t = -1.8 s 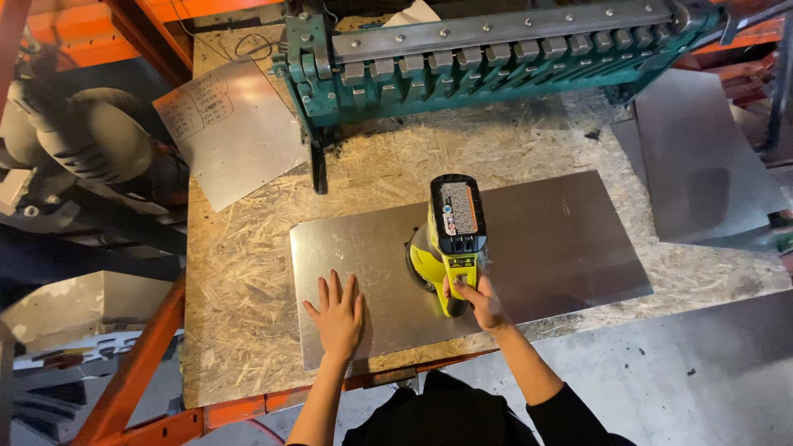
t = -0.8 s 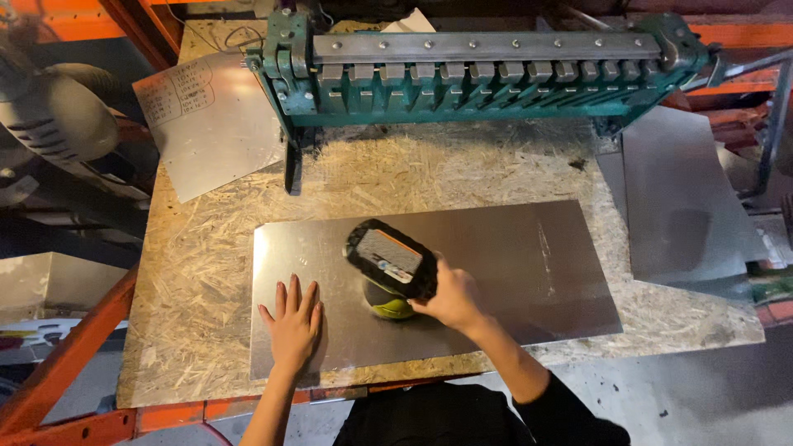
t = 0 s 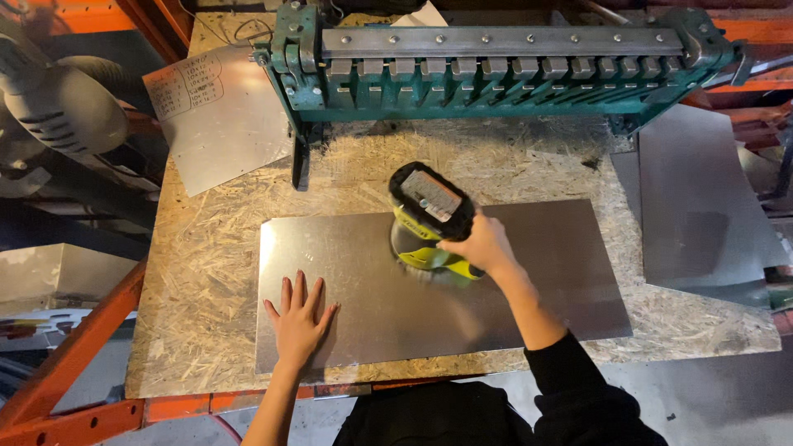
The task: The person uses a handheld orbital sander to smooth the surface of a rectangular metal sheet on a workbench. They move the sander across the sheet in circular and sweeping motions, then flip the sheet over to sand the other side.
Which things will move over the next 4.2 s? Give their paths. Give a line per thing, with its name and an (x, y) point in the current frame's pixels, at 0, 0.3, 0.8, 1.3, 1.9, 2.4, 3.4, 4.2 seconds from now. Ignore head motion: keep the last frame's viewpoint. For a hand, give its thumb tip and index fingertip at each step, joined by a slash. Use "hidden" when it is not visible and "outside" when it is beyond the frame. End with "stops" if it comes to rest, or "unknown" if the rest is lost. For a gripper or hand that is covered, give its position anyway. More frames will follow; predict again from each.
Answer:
yellow-green cordless orbital sander: (429, 225) (424, 204) (460, 216) (464, 244) (457, 246) (440, 287) (476, 292) (480, 276)
right hand: (432, 246)/(458, 218) (426, 228)/(458, 206) (468, 233)/(497, 212) (474, 265)/(509, 228) (468, 269)/(499, 240) (454, 327)/(481, 273) (485, 329)/(517, 291) (493, 308)/(520, 282)

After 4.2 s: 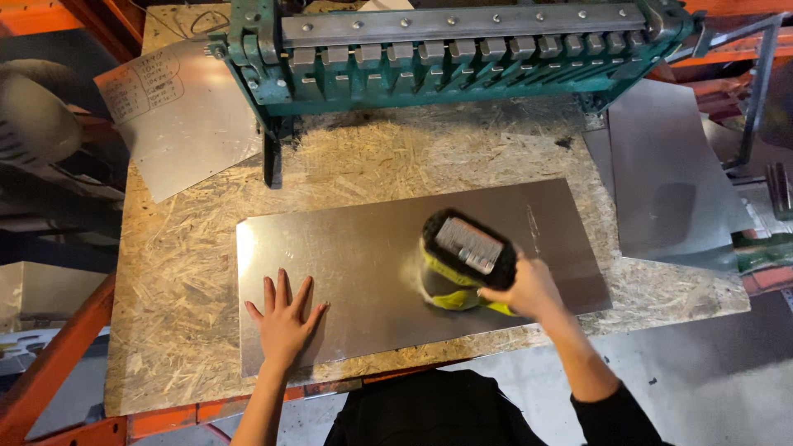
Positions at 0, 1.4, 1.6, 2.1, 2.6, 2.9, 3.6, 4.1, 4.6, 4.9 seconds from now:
yellow-green cordless orbital sander: (461, 261) (452, 205) (478, 210) (479, 221) (484, 216) (488, 225) (496, 242) (472, 284) (495, 288) (525, 275)
right hand: (476, 293)/(501, 264) (462, 225)/(488, 198) (487, 228)/(519, 196) (490, 245)/(506, 207) (486, 237)/(524, 216) (497, 249)/(525, 213) (505, 273)/(533, 239) (492, 322)/(505, 298) (511, 324)/(527, 286) (531, 308)/(559, 284)

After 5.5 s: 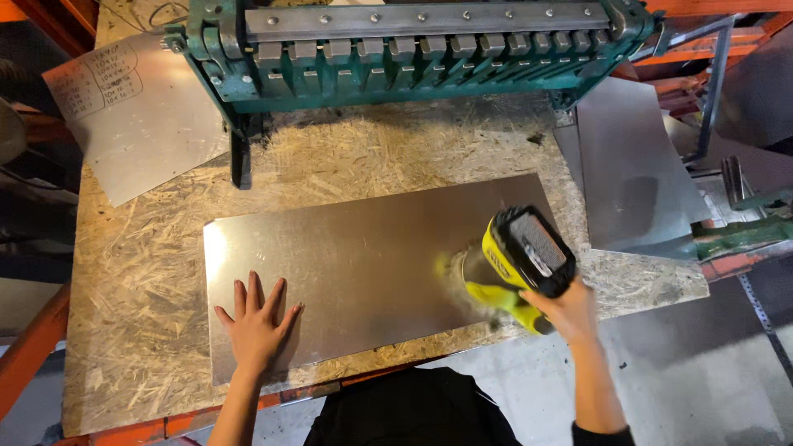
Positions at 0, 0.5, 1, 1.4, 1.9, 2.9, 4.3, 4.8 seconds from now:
yellow-green cordless orbital sander: (519, 265) (515, 274) (482, 241) (475, 202) (466, 187) (447, 205) (521, 207) (502, 234)
right hand: (524, 294)/(553, 273) (536, 308)/(544, 277) (492, 276)/(515, 234) (470, 222)/(508, 211) (463, 206)/(496, 193) (458, 230)/(481, 190) (531, 230)/(555, 206) (514, 267)/(529, 230)

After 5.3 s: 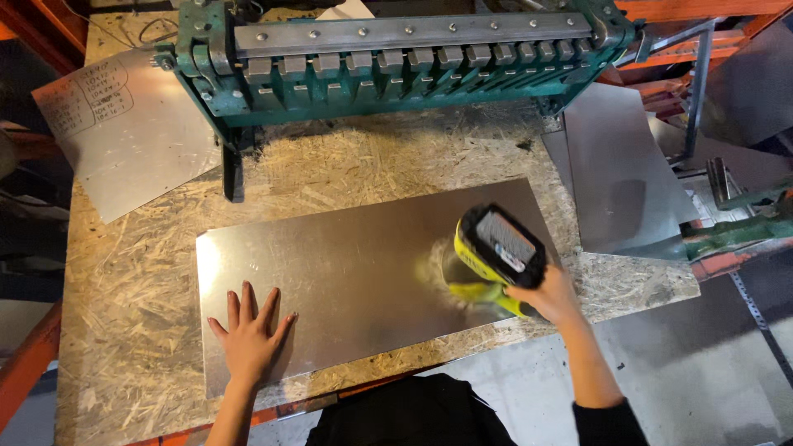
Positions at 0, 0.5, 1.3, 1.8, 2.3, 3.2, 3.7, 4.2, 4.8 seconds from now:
yellow-green cordless orbital sander: (493, 260) (500, 282) (550, 268) (529, 243) (524, 211) (515, 180) (522, 172) (536, 189) (556, 180)
right hand: (504, 297)/(516, 271) (514, 319)/(531, 284) (552, 292)/(579, 262) (545, 268)/(560, 238) (538, 231)/(562, 201) (515, 194)/(560, 168) (519, 186)/(553, 177) (538, 203)/(576, 192) (550, 190)/(583, 186)

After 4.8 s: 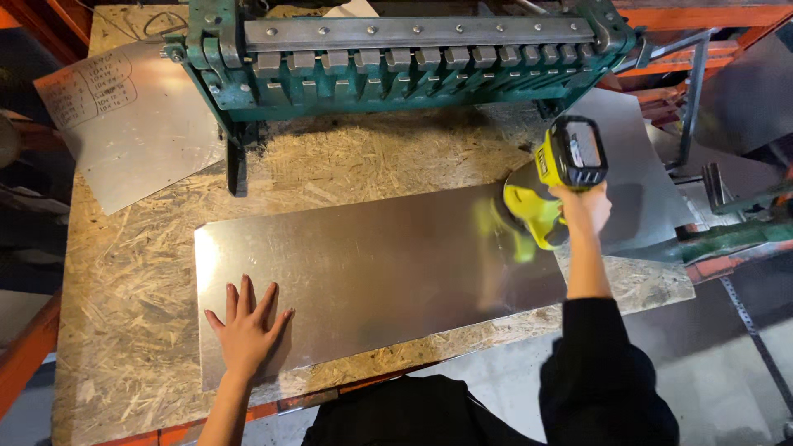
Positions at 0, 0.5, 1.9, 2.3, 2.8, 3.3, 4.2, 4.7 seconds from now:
yellow-green cordless orbital sander: (558, 181) (546, 212) (600, 272) (590, 283) (555, 271) (528, 255) (529, 185) (551, 182)
right hand: (552, 191)/(584, 187) (561, 233)/(585, 208) (602, 296)/(638, 289) (610, 313)/(630, 295) (579, 302)/(595, 261) (547, 287)/(552, 255) (531, 198)/(562, 184) (543, 195)/(575, 192)

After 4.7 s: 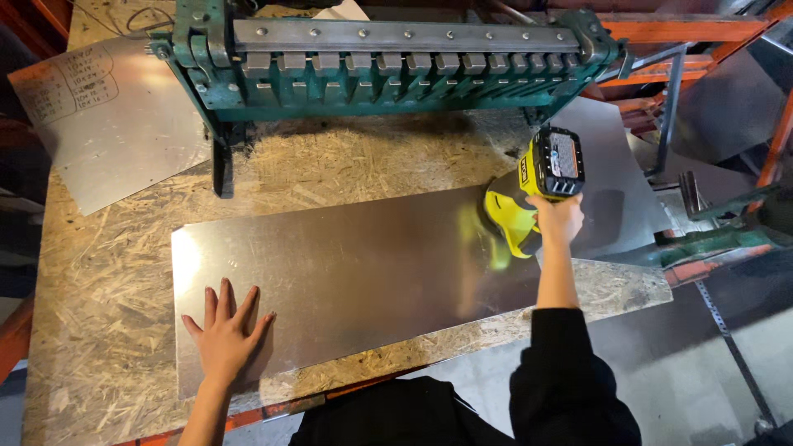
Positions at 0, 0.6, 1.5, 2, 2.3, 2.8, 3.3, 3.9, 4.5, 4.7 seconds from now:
yellow-green cordless orbital sander: (538, 188) (509, 209) (512, 228) (464, 230) (403, 247) (381, 237) (371, 240) (386, 235) (416, 250) (427, 254)
right hand: (530, 201)/(561, 198) (518, 233)/(541, 212) (518, 255)/(547, 236) (470, 256)/(501, 235) (423, 276)/(444, 249) (403, 260)/(415, 223) (391, 266)/(414, 216) (410, 262)/(424, 225) (430, 278)/(455, 228) (441, 285)/(460, 249)

